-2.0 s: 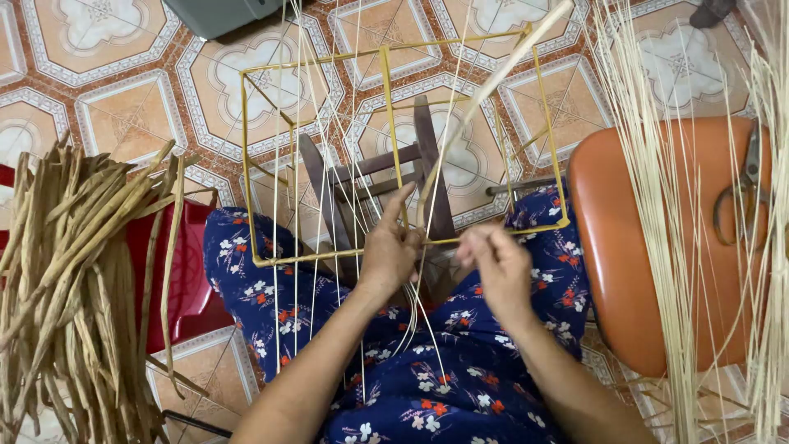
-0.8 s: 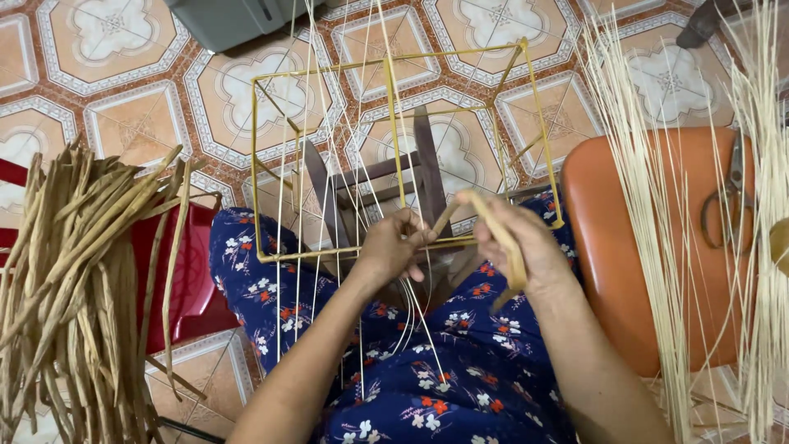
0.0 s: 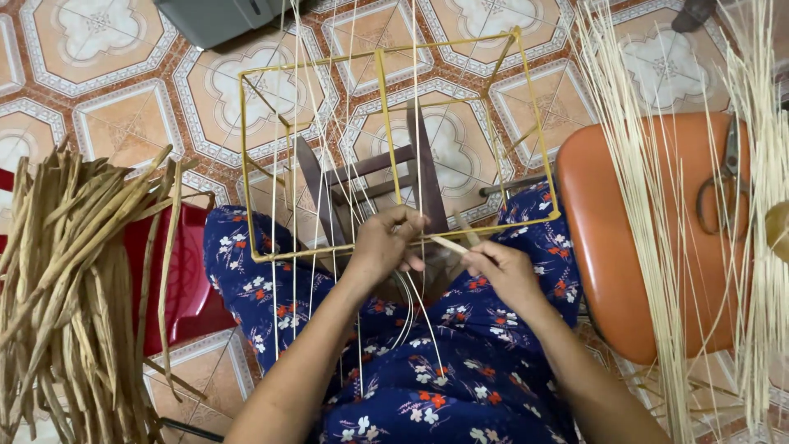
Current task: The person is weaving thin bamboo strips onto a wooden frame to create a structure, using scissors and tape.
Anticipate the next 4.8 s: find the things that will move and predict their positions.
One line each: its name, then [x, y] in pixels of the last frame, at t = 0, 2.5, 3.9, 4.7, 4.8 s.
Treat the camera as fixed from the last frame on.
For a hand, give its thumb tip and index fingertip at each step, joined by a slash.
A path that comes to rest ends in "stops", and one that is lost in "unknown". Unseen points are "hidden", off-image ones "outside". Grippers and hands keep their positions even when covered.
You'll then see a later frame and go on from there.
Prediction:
flat tan fiber strip: [454, 247] [495, 151] [500, 159] [484, 157] [485, 153]
thin bamboo strip: hidden hidden [664, 177] [685, 125] [647, 117]
left hand: [420, 221]/[426, 227] [444, 228]/[445, 236] [437, 231]/[436, 238] [433, 229]/[431, 226] [435, 228]/[432, 225]

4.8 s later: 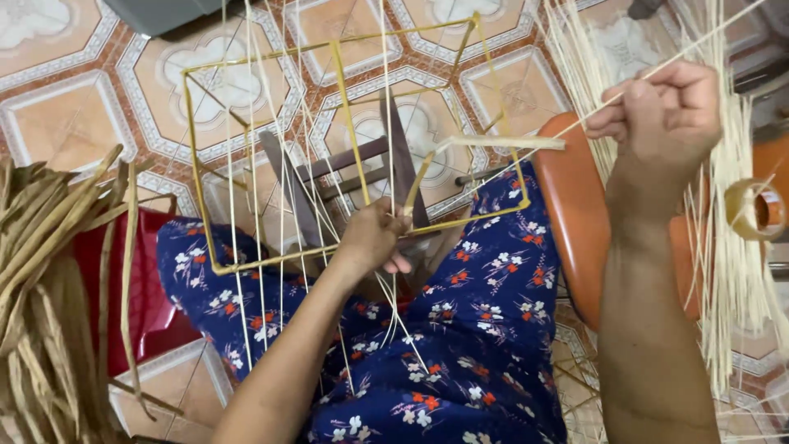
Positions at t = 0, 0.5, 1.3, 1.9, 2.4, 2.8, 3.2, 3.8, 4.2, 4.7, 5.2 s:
yellow wire basket frame: [353, 141] [361, 135] [360, 132] [360, 136] [365, 135] [365, 136] [367, 133] [365, 134] [355, 144] [378, 148] [355, 164]
flat tan fiber strip: [454, 142] [460, 136] [460, 132] [436, 239] [483, 148] [429, 179] [453, 231] [474, 123] [442, 245] [606, 164] [444, 128]
thin bamboo strip: [610, 104] [430, 134] [423, 127] [411, 156] [407, 121] [422, 116] [412, 118] [430, 117] [394, 115] [406, 118] hidden
left hand: [406, 220]/[403, 218] [408, 215]/[408, 216] [408, 215]/[399, 211] [414, 219]/[419, 222] [430, 222]/[416, 222] [424, 219]/[420, 229] [421, 227]/[424, 219] [427, 216]/[422, 218] [396, 215]/[404, 215] [431, 235]/[429, 223] [430, 220]/[429, 231]
right hand: [637, 82]/[642, 86] [430, 175]/[432, 166] [444, 236]/[440, 225] [444, 238]/[438, 235] [515, 187]/[475, 193] [435, 241]/[435, 214] [468, 233]/[458, 245] [451, 238]/[445, 223] [454, 258]/[447, 268] [483, 178]/[489, 169] [613, 197]/[616, 185]

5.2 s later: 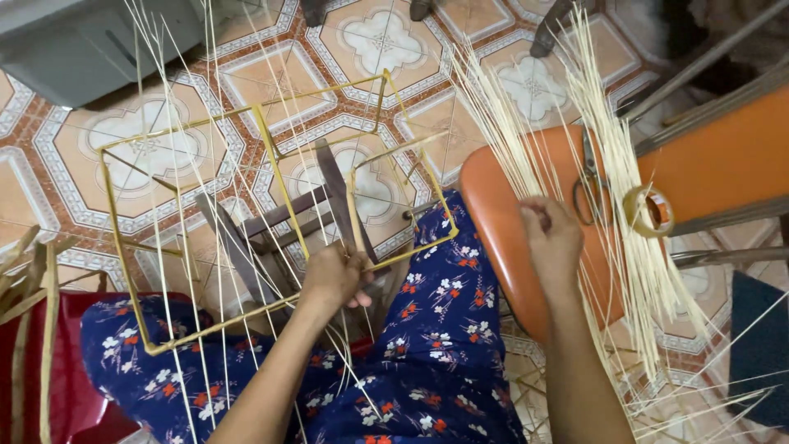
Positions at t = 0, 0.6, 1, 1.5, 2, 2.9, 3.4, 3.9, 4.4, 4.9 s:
thin bamboo strip: hidden hidden hidden hidden [492, 131] [528, 182] [585, 173] [567, 220] [552, 259] [542, 140]
bundle of thin bamboo strips: [525, 179] [525, 179] [525, 179] [525, 179] [525, 179] [475, 198] [491, 191] [487, 204] [564, 238] [580, 215]
right hand: [522, 209]/[523, 199] [547, 236]/[550, 235] [497, 187]/[503, 188] [527, 215]/[536, 214] [516, 182]/[518, 182] [529, 155]/[524, 152] [587, 135]/[580, 135] [467, 240]/[500, 206] [566, 292]/[570, 272] [551, 165]/[538, 166]

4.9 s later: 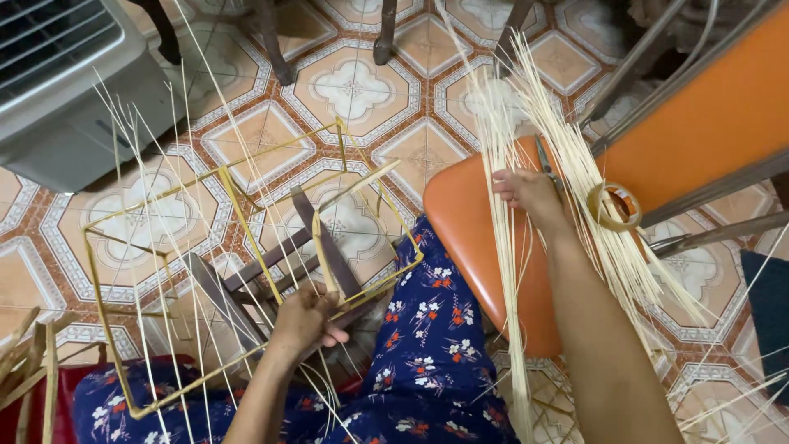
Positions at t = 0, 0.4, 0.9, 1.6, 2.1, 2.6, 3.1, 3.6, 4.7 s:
yellow wire basket frame: [251, 264] [257, 257] [261, 259] [264, 259] [269, 261] [266, 258] [258, 251] [254, 246] [250, 233]
flat tan fiber strip: [325, 207] [329, 204] [327, 206] [327, 204] [330, 204] [327, 204] [322, 202] [322, 200] [315, 192]
thin bamboo strip: [493, 154] [512, 159] [489, 158] [558, 121] [575, 124] [507, 126] [566, 124] [568, 158] [344, 222]
right hand: [505, 175]/[496, 178] [513, 171]/[505, 176] [507, 225]/[499, 220] [551, 178]/[541, 176] [560, 199]/[551, 195] [513, 204]/[508, 201] [548, 168]/[552, 152] [558, 168]/[560, 161] [339, 236]/[333, 238]

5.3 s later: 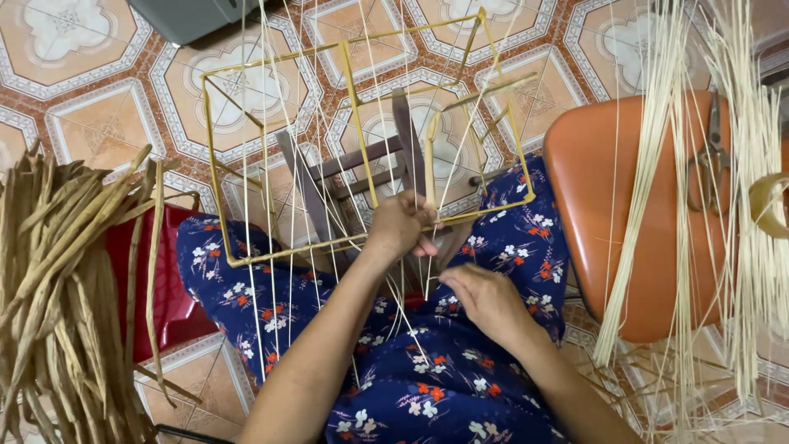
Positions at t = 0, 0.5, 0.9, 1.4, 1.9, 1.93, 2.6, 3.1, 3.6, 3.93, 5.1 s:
flat tan fiber strip: [444, 110] [430, 114] [436, 118] [428, 114] [418, 118] [418, 120] [440, 216] [444, 227] [448, 115] [441, 180] [487, 162]
thin bamboo strip: [459, 154] [445, 150] [453, 140] [434, 226] [439, 227] [440, 226] [439, 234] [439, 239] [441, 230] [443, 230] [455, 265]
left hand: [431, 211]/[430, 210] [427, 208]/[427, 206] [430, 211]/[429, 209] [427, 208]/[422, 206] [428, 207]/[417, 201] [428, 207]/[417, 200] [426, 213]/[432, 207] [427, 200]/[431, 209] [445, 211]/[430, 208] [439, 209]/[437, 219] [451, 220]/[442, 212]
right hand: [448, 285]/[444, 272] [651, 350]/[652, 329] [453, 262]/[442, 256] [480, 336]/[487, 355] [483, 252]/[465, 255] [477, 245]/[459, 248] [449, 225]/[446, 199] [451, 228]/[447, 239] [537, 167]/[496, 175] [454, 233]/[456, 201] [495, 144]/[472, 144]

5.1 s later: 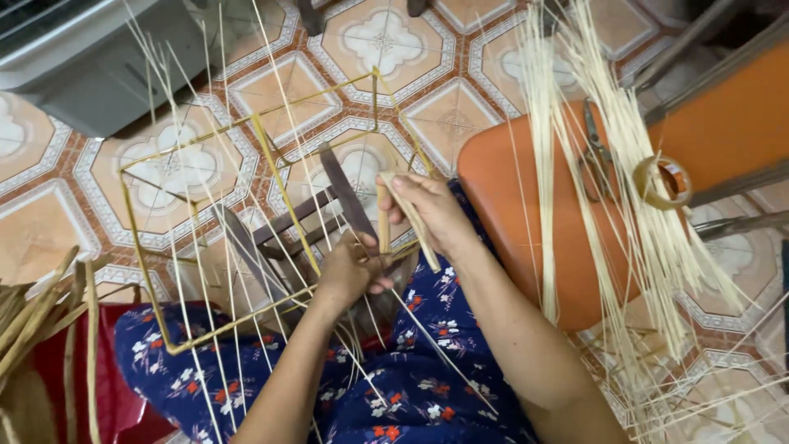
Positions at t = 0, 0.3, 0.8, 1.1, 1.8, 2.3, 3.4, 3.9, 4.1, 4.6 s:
flat tan fiber strip: [399, 197] [385, 170] [377, 168] [375, 172] [372, 163] [365, 163] [360, 229] [357, 232] [348, 227] [376, 253]
thin bamboo strip: [397, 296] [384, 298] [382, 291] [381, 295] [388, 290] [385, 288] [386, 289] stops
thin bamboo strip: hidden hidden [529, 201] [578, 218] [424, 149] [387, 247] [407, 241] [384, 257] stops
right hand: [401, 180]/[383, 184] [496, 204]/[498, 195] [537, 228]/[534, 225] [578, 225]/[575, 217] [423, 150]/[423, 147] [381, 224]/[381, 222] [419, 259]/[413, 258] [416, 311]/[406, 308] [415, 307]/[403, 305] [378, 259]/[363, 233]

